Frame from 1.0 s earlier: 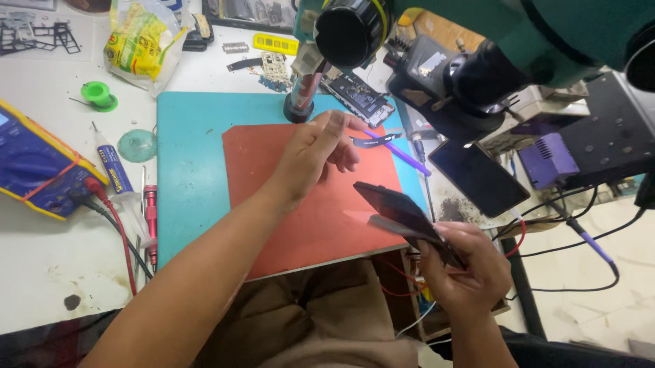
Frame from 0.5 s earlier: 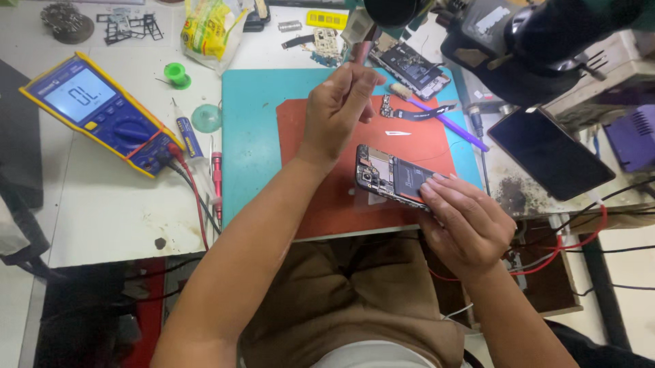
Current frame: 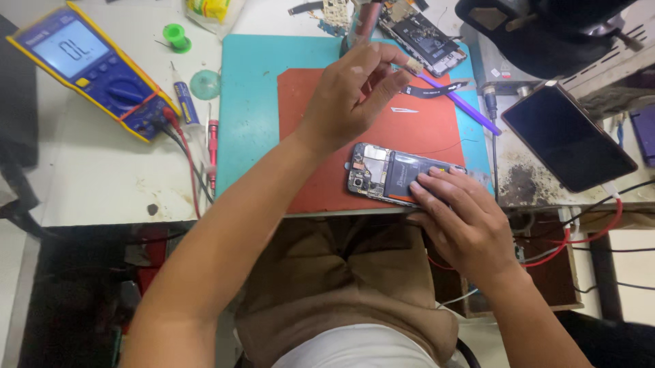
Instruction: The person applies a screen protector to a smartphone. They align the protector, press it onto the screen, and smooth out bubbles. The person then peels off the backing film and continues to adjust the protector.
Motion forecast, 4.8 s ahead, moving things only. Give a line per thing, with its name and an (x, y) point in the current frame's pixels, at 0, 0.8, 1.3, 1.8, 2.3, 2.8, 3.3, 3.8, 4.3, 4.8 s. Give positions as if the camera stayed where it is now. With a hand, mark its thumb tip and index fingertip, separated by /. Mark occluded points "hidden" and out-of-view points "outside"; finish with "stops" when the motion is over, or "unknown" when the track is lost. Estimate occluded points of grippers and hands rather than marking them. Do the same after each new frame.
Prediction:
opened smartphone with exposed black and orange battery: (405, 178) (407, 183) (399, 184) (398, 181) (400, 179) (402, 176) (398, 172) (387, 169) (395, 170) (411, 169)
left hand: (410, 77)/(404, 61) (374, 209)/(370, 168) (373, 209)/(367, 165) (374, 206)/(366, 163) (373, 205)/(368, 157) (372, 201)/(366, 159) (371, 199)/(365, 156) (367, 194)/(362, 152) (371, 195)/(365, 156) (380, 183)/(392, 154)
right hand: (413, 212)/(413, 185) (483, 206)/(490, 194) (404, 169)/(396, 159) (427, 169)/(391, 160) (397, 163)/(387, 159) (429, 164)/(389, 156) (401, 152)/(393, 141) (394, 188)/(378, 149) (406, 218)/(404, 148) (431, 196)/(419, 151)

